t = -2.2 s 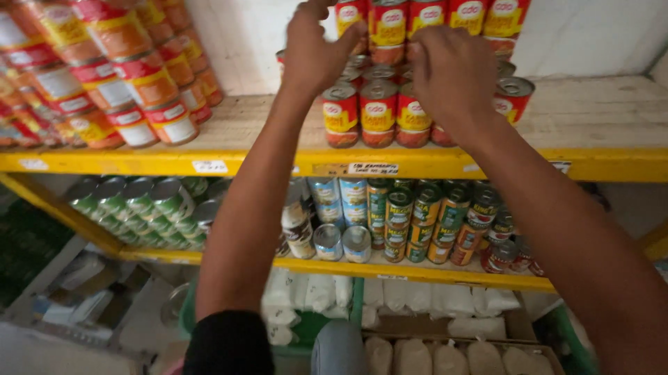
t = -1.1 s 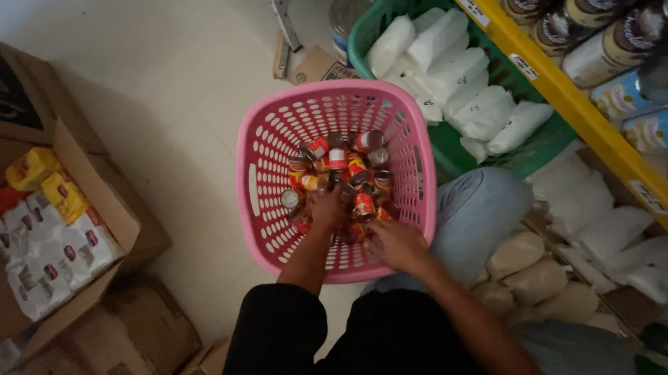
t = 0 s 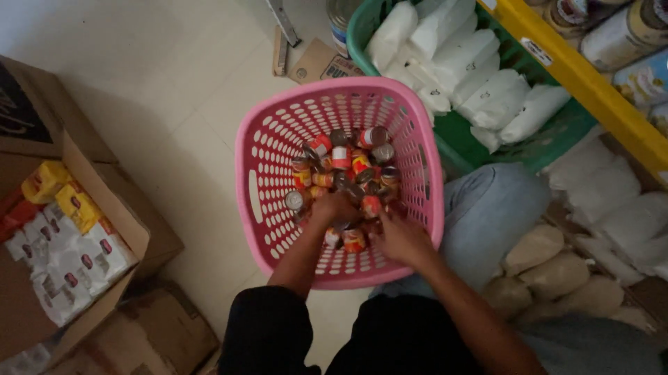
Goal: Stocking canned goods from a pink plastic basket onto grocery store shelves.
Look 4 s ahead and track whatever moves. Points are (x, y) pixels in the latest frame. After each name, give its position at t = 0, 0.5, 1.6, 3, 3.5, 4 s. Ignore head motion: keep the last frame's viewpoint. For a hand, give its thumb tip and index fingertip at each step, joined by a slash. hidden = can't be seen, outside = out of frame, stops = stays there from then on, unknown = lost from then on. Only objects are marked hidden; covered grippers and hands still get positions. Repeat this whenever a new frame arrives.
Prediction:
red and yellow CDO Karne Norte can: hidden (398, 206) outside hidden hidden hidden
left hand: (366, 213)/(357, 204) (389, 220)/(404, 175) outside unknown
right hand: (371, 235)/(380, 205) (418, 208)/(431, 178) outside unknown

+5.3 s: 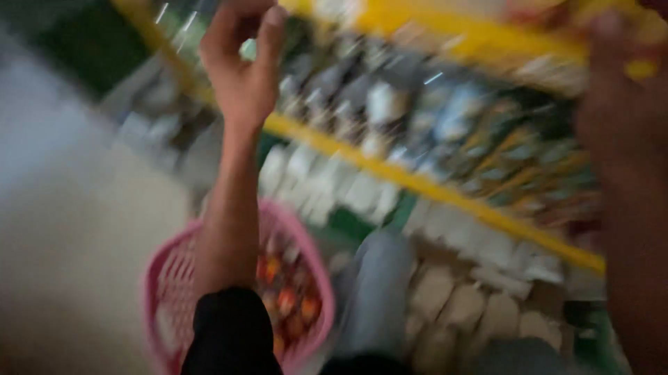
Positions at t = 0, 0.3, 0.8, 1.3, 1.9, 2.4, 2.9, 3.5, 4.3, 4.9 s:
red and yellow CDO Karne Norte can: hidden hidden hidden hidden hidden (282, 297) (323, 252) (476, 174) outside outside
left hand: (273, 18)/(270, 21) (176, 227)/(177, 231) (282, 327)/(274, 325) (292, 277)/(276, 270) (286, 301)/(273, 286) (265, 301)/(268, 284) (306, 243)/(314, 222) (459, 180)/(465, 161) outside outside
right hand: (597, 47)/(613, 16) (350, 213)/(352, 203) (273, 315)/(271, 299) (282, 323)/(289, 312) (294, 322)/(297, 287) (281, 313)/(281, 286) (335, 274)/(331, 250) (479, 209)/(482, 173) outside outside

